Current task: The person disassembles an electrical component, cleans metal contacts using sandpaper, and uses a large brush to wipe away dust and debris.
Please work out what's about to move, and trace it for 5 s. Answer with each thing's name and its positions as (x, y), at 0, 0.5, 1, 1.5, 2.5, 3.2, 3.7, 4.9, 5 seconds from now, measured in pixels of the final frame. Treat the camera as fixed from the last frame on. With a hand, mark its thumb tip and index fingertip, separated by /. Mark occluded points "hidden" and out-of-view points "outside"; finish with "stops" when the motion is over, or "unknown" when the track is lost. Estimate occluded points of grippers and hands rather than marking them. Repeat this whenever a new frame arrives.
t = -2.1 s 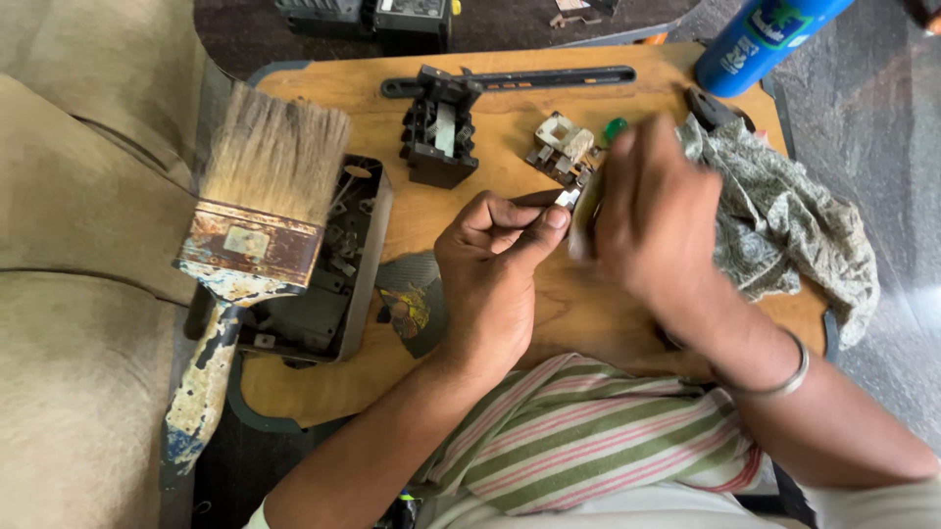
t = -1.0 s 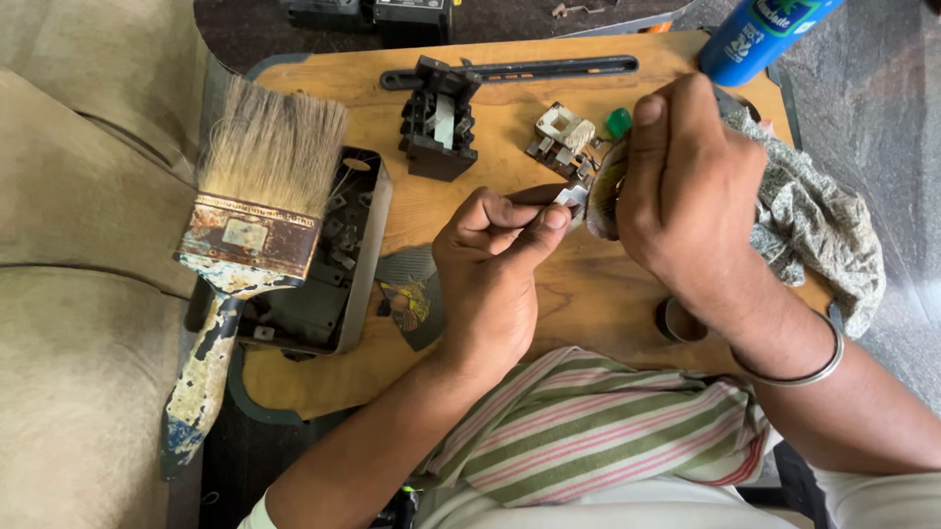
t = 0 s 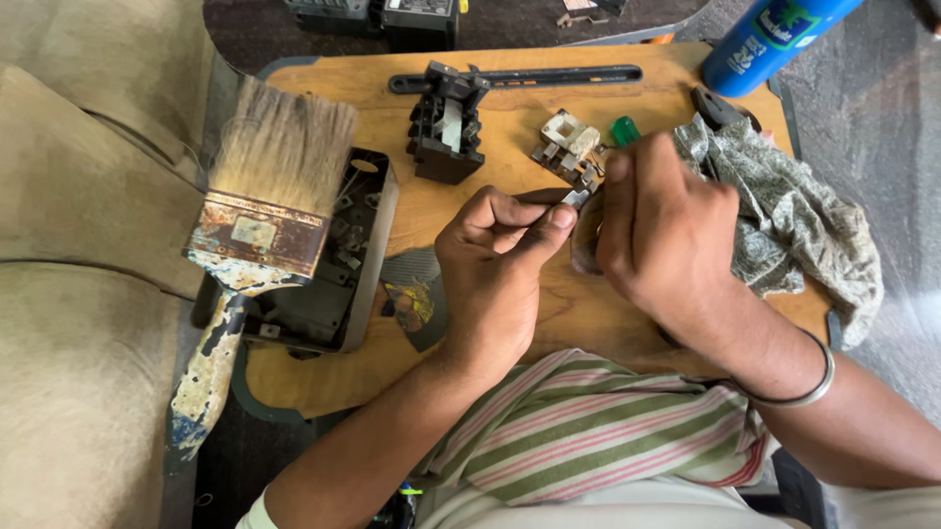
small metal contact piece: (575, 198) (575, 200) (582, 226) (589, 234) (618, 247) (579, 214) (577, 218) (582, 224) (585, 228)
small abrasive disc with yellow and red label: (587, 232) (584, 245) (594, 265) (600, 269) hidden (653, 243) (635, 226) (650, 222) (647, 224)
left hand: (561, 215)/(541, 226) (564, 207)/(546, 218) (575, 227)/(556, 230) (582, 234)/(559, 236) (607, 245)/(582, 246) (570, 213)/(551, 215) (564, 216)/(548, 215) (570, 231)/(555, 239) (576, 234)/(557, 244)
right hand: (623, 157)/(631, 172) (608, 176)/(626, 186) (612, 191)/(629, 204) (628, 193)/(638, 203) (598, 227)/(624, 205) (660, 174)/(640, 198) (638, 224)/(612, 165) (640, 203)/(663, 171) (627, 206)/(649, 172)

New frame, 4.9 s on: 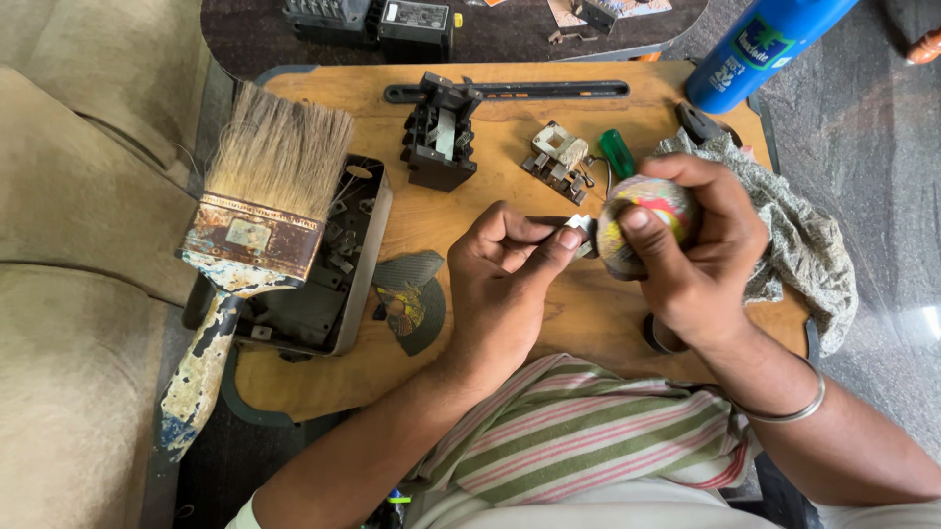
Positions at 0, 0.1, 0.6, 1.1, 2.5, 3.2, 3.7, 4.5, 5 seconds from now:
small metal contact piece: (579, 229) (582, 232) (582, 227) (579, 224) (584, 244) (586, 267) (589, 269) (575, 248) (577, 255)
small abrasive disc with yellow and red label: (644, 228) (641, 230) (635, 245) (635, 243) (643, 230) (642, 239) (643, 239) (641, 264) (651, 249)
left hand: (567, 235)/(553, 243) (573, 239)/(555, 247) (571, 238)/(551, 245) (571, 233)/(552, 246) (579, 247)/(559, 256) (583, 259)/(559, 262) (584, 261)/(557, 265) (563, 240)/(537, 242) (574, 248)/(544, 256)
right hand: (635, 210)/(657, 179) (622, 212)/(644, 180) (620, 221)/(639, 188) (621, 221)/(639, 196) (630, 211)/(649, 189) (618, 233)/(629, 199) (621, 229)/(632, 198) (621, 245)/(630, 213) (631, 234)/(653, 203)

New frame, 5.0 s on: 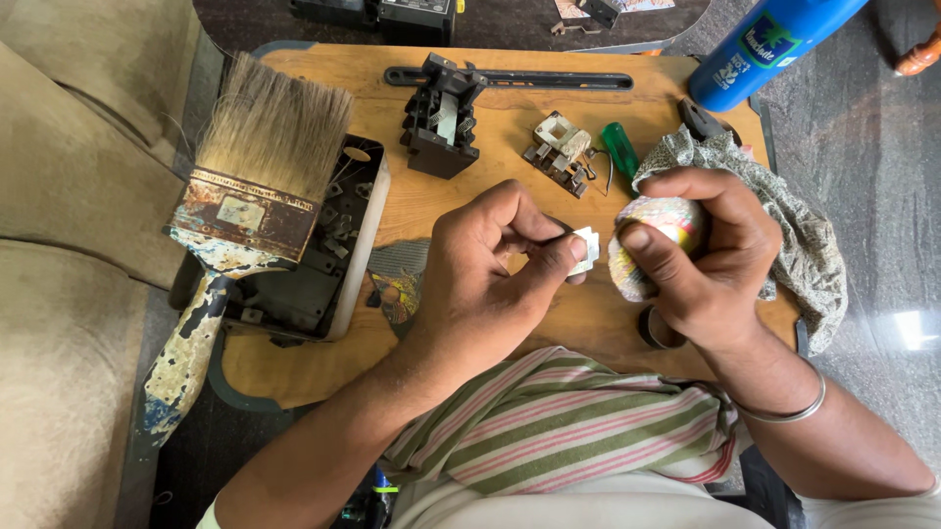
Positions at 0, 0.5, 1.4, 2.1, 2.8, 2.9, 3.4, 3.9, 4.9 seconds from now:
small metal contact piece: (585, 248) (591, 253) (592, 249) (592, 242) (589, 232) (595, 267) stops
small abrasive disc with yellow and red label: (656, 245) (651, 239) (638, 257) (643, 250) (633, 259) (645, 227) (645, 227) (638, 234) (638, 234)
left hand: (582, 241)/(553, 248) (588, 250)/(565, 256) (590, 255)/(565, 259) (587, 254)/(560, 258) (574, 235)/(547, 242) (597, 251)/(571, 255) (603, 253)/(568, 255) (595, 257)/(567, 264) (591, 254)/(561, 259)
right hand: (636, 230)/(659, 200) (625, 225)/(655, 198) (618, 243)/(639, 204) (615, 247)/(639, 213) (609, 240)/(629, 213) (618, 220)/(640, 188) stops

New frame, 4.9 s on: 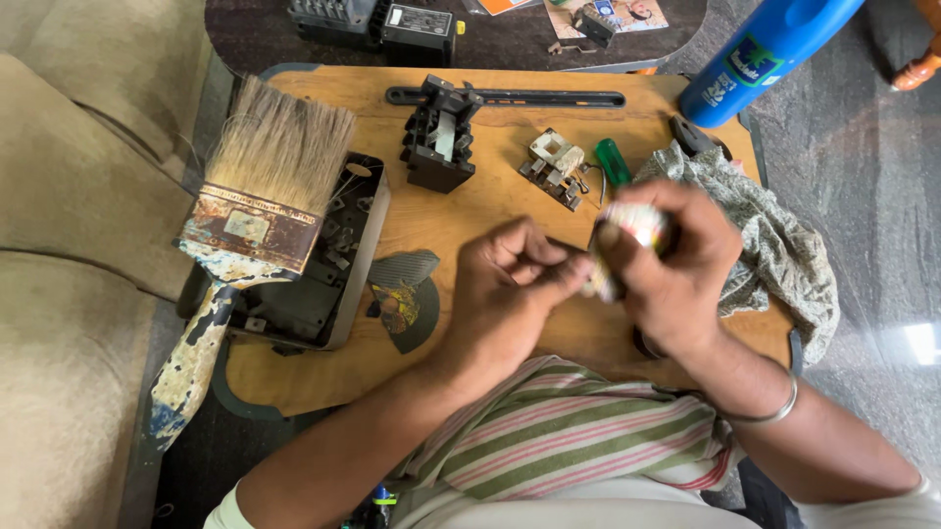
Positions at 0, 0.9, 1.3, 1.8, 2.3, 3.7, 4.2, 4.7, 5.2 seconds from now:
small metal contact piece: (591, 281) (552, 221) (539, 214) (582, 261) (513, 223) (521, 176) (507, 191) (515, 192) (525, 192)
small abrasive disc with yellow and red label: (631, 244) (607, 267) stops
large worn paintbrush: (247, 228) (247, 228) (247, 228) (247, 228) (247, 228) (777, 68) (733, 131) (684, 158) (739, 74)
left hand: (583, 263)/(554, 269) (537, 224)/(519, 228) (527, 215)/(508, 219) (582, 269)/(558, 268) (505, 212)/(494, 214) (501, 189)/(490, 192) (496, 188)/(479, 187) (477, 187)/(459, 190) (502, 206)/(479, 218)
right hand: (613, 227)/(631, 201) (616, 217)/(622, 179) (670, 189)/(682, 184) (652, 214)/(654, 193) (320, 332)/(204, 330) (862, 103)/(903, 81) (909, 133)/(931, 87) (834, 175)/(883, 130) (835, 115)/(886, 82)

